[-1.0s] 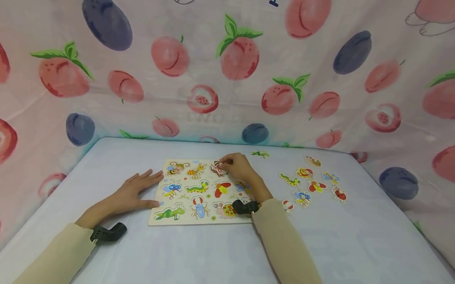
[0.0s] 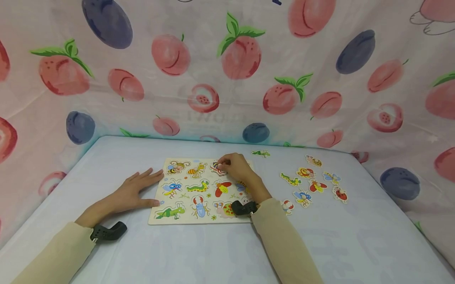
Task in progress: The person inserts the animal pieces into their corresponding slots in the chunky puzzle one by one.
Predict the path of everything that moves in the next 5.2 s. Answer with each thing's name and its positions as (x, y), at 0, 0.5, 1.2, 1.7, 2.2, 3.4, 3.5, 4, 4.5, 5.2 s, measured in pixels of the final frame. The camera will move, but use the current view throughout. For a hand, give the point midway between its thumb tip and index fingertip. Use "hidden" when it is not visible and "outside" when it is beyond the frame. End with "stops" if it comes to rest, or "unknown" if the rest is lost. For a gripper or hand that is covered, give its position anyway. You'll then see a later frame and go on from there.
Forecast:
right hand: (219, 165) (220, 167) (219, 167) (222, 166) (229, 152) (272, 158) (276, 157) (298, 161) (309, 166) (307, 171)

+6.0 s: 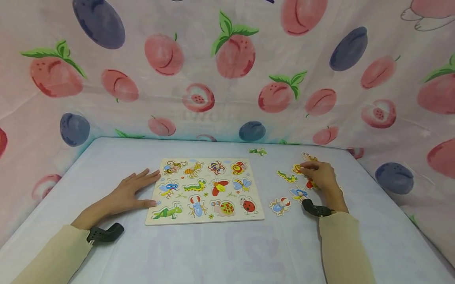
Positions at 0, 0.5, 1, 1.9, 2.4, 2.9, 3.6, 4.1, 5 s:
yellow and red bug puzzle piece: (300, 169) (299, 169) (299, 169) (296, 163) (290, 159) (281, 158) (269, 157) (259, 158) (244, 163)
right hand: (302, 167) (301, 167) (300, 167) (298, 159) (291, 156) (282, 154) (269, 155) (260, 156) (245, 161)

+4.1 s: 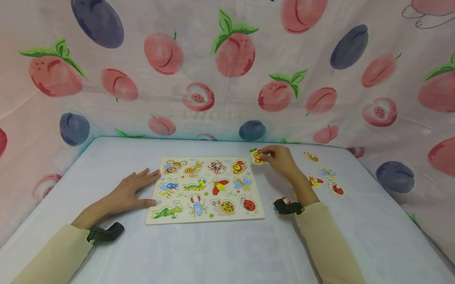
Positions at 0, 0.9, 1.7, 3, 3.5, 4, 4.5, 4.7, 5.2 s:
yellow and red bug puzzle piece: (259, 156) (244, 162) (240, 166) stops
right hand: (260, 155) (245, 160) (244, 164) (240, 163) (238, 165) (239, 165) (239, 165) (239, 166) (244, 160)

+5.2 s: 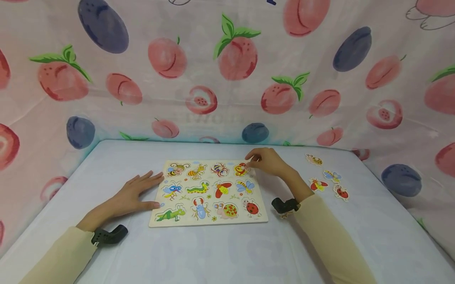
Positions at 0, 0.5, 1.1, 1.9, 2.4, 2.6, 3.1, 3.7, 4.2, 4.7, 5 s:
right hand: (247, 163) (263, 157) (281, 165) (293, 177) stops

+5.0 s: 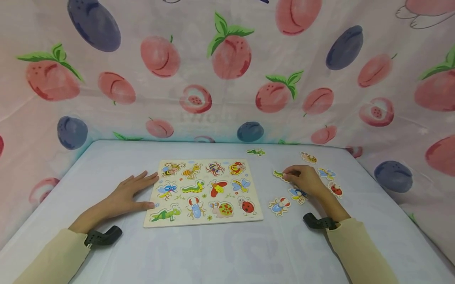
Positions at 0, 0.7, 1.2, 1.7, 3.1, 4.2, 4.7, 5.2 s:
green caterpillar puzzle piece: (283, 176) (281, 173) (271, 171) (254, 168) (206, 174) (191, 183) (190, 188) (191, 188)
right hand: (284, 174) (282, 172) (272, 171) (255, 168) (210, 173) (192, 184) stops

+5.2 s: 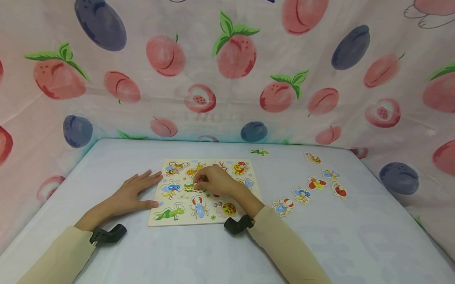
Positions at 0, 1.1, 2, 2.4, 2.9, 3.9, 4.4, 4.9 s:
right hand: (195, 186) (197, 188) (197, 188) (197, 188) (198, 188) (196, 188) (200, 183) (230, 174)

